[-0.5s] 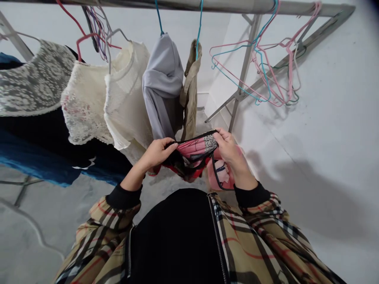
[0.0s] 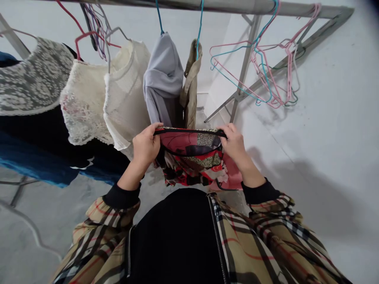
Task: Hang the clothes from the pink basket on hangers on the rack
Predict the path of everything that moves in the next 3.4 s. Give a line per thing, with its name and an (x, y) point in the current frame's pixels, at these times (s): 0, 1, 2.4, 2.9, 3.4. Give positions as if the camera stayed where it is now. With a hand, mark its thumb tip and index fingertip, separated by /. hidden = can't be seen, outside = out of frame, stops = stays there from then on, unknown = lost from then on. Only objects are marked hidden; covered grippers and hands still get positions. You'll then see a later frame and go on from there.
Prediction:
red and black patterned top: (191, 155) (187, 168) (174, 153) (180, 171) (176, 169)
turquoise wire hanger: (246, 67) (246, 65) (219, 162) (215, 159) (208, 143)
left hand: (155, 134)/(161, 124) (179, 154)/(181, 155) (175, 133)/(173, 141) (190, 148)/(194, 145) (181, 144)/(185, 138)
right hand: (224, 136)/(216, 129) (266, 91)/(265, 88) (226, 163)/(219, 164) (210, 148)/(203, 153) (198, 162)/(198, 154)

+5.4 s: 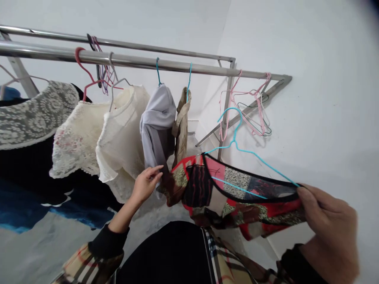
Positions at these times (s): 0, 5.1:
red and black patterned top: (228, 197) (194, 136)
turquoise wire hanger: (240, 164) (199, 107)
left hand: (162, 173)/(164, 167) (169, 165)/(158, 153)
right hand: (299, 190)/(292, 190) (238, 159)/(228, 155)

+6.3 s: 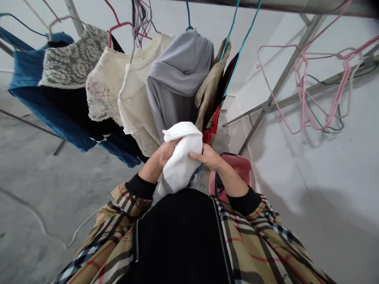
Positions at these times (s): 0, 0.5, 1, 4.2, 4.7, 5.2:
white top with blue trim: (181, 156) (195, 153) (194, 142) (157, 171) (155, 171) (154, 161)
pink wire hanger: (282, 80) (282, 80) (282, 80) hidden hidden (195, 175)
left hand: (184, 133)/(191, 140) (181, 157)/(174, 148) (181, 152)/(182, 144) (158, 153)/(158, 153) (153, 150)/(153, 152) (177, 165)/(178, 158)
right hand: (190, 153)/(186, 142) (205, 132)/(202, 135) (205, 135)/(203, 134) unknown

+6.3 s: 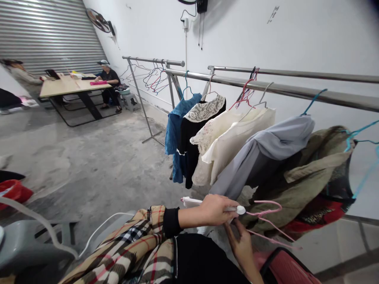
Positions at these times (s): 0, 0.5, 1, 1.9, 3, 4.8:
white top with blue trim: (216, 222) (220, 223) (220, 221) (232, 212) (239, 224) hidden
pink wire hanger: (255, 221) (249, 213) (247, 213) (223, 196) (227, 194) hidden
left hand: (237, 215)/(241, 208) (236, 211)/(236, 197) (229, 202)/(229, 196) (213, 190)/(213, 187) (218, 188)/(216, 184) (234, 178)/(233, 169)
right hand: (225, 223)/(226, 216) (226, 233)/(223, 233) (232, 253)/(234, 250) (278, 246)/(279, 248) (293, 257)/(289, 248) unknown

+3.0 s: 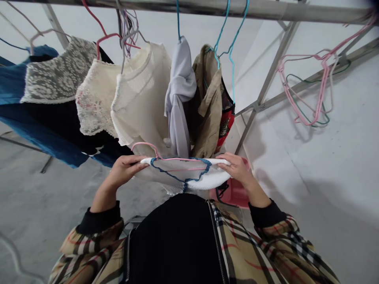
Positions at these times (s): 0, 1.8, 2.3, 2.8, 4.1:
red and black patterned top: (226, 120) (226, 120) (226, 120) (226, 120) (243, 118)
white top with blue trim: (185, 174) hidden (266, 190) (290, 121) (269, 96)
pink wire hanger: (163, 162) hidden (256, 166) (309, 79) hidden
left hand: (149, 164)/(149, 161) (163, 142)/(159, 134) (180, 155)/(182, 149) (179, 165)/(181, 160) (161, 152)/(160, 142)

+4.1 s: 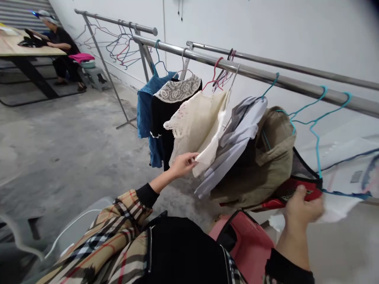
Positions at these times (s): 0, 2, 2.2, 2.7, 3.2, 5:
red and black patterned top: (296, 188) hidden hidden hidden hidden (245, 156)
blue top: (146, 106) (145, 109) (143, 109) (135, 102) (128, 106) (157, 151)
left hand: (197, 163)/(201, 156) (141, 86)/(137, 81) (152, 89)/(157, 86) (150, 97)/(149, 100) (148, 106)/(151, 106) unknown
right hand: (296, 186)/(295, 184) (178, 173)/(181, 177) (161, 158)/(163, 160) (147, 115)/(148, 111) (141, 96)/(144, 99) (177, 152)/(179, 157)

